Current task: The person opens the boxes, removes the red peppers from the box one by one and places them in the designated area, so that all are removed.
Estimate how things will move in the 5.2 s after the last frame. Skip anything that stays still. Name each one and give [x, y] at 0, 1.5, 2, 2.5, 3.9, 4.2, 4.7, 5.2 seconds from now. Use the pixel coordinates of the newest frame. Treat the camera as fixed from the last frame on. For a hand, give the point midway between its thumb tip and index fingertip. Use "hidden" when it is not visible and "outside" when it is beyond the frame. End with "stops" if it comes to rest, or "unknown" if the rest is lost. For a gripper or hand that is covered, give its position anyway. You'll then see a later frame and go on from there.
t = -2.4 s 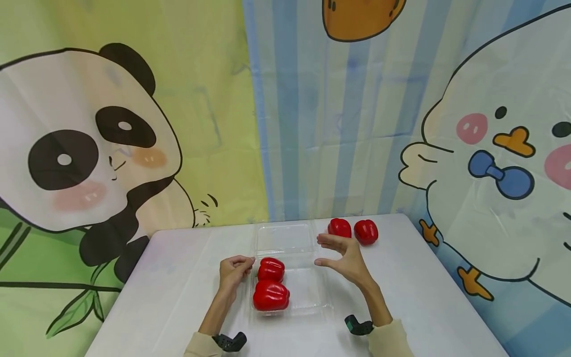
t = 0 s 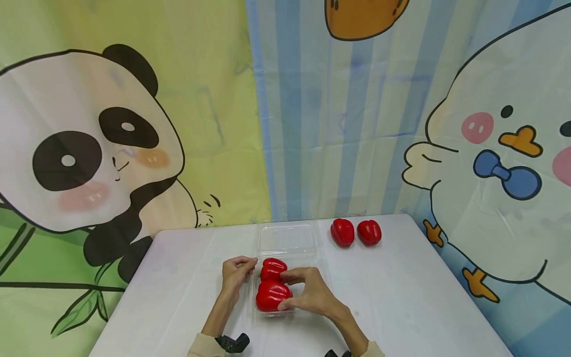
red bell pepper: [274, 296] [275, 295] [277, 294] [279, 293] [292, 276] [297, 273] [305, 267] [314, 258]
right hand: [275, 291] [273, 296] [274, 293] [277, 292] [292, 275] [297, 272] [306, 267] [316, 261]

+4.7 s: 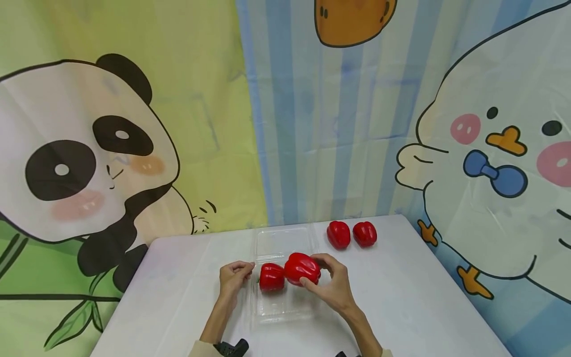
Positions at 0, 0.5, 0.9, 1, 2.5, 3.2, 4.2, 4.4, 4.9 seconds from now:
red bell pepper: [302, 270] [311, 260] [317, 257] [319, 257] [339, 253] [344, 254] stops
right hand: [303, 269] [313, 263] [320, 259] [322, 258] [342, 256] [346, 257] stops

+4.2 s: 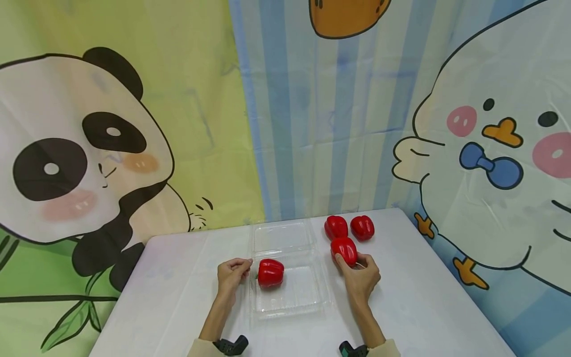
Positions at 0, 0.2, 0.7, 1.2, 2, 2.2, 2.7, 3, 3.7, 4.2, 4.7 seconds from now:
right hand: [345, 255] [346, 255] [347, 255] [347, 256] [345, 257] [344, 257] [349, 255] [352, 250] [340, 245] [323, 249] [306, 254]

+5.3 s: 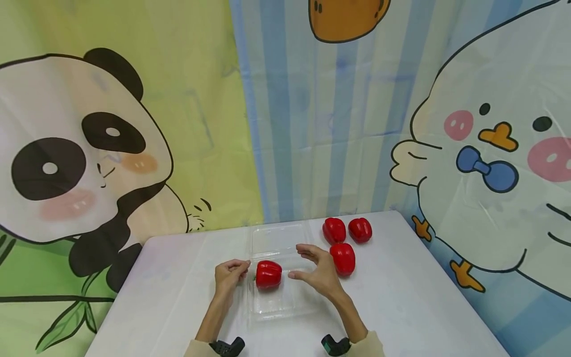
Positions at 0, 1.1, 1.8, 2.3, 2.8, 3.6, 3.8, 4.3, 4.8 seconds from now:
red bell pepper: [269, 275] [269, 275] [269, 275] [269, 275] [268, 274] [271, 272] [272, 271] [275, 267] [279, 262]
right hand: [290, 261] [277, 273] [272, 278] [269, 279] [269, 278] [271, 275] [272, 273] [276, 268] [280, 265]

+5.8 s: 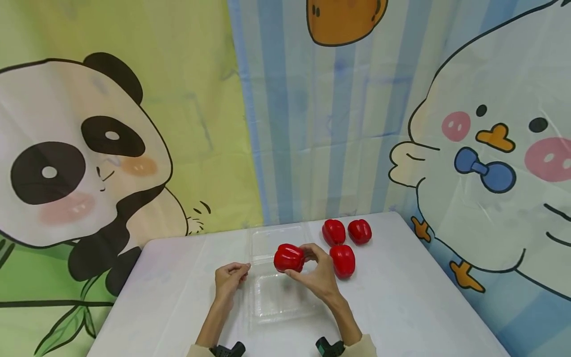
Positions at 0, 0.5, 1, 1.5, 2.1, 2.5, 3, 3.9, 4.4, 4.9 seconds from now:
red bell pepper: [289, 258] [293, 258] [297, 256] [302, 255] [305, 254] [308, 253] [314, 252] [320, 250] [324, 247] [328, 248]
right hand: [290, 261] [294, 261] [299, 259] [303, 257] [307, 257] [310, 256] [316, 254] [322, 254] [327, 252] [332, 251]

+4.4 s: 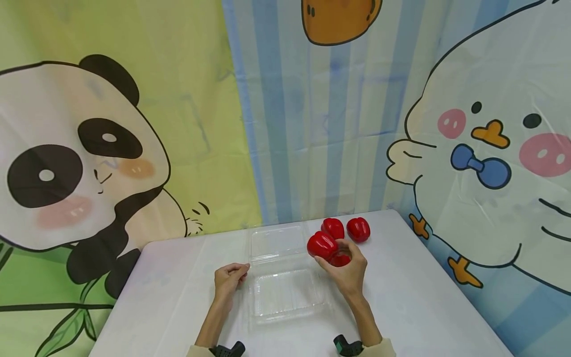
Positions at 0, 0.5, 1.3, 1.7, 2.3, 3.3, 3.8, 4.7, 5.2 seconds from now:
red bell pepper: [323, 246] [327, 247] [335, 245] [340, 245] [346, 242] [360, 243] [365, 243] [369, 247] [369, 249]
right hand: [326, 250] [331, 250] [339, 248] [343, 247] [351, 246] [363, 246] [370, 246] [374, 252] [373, 253]

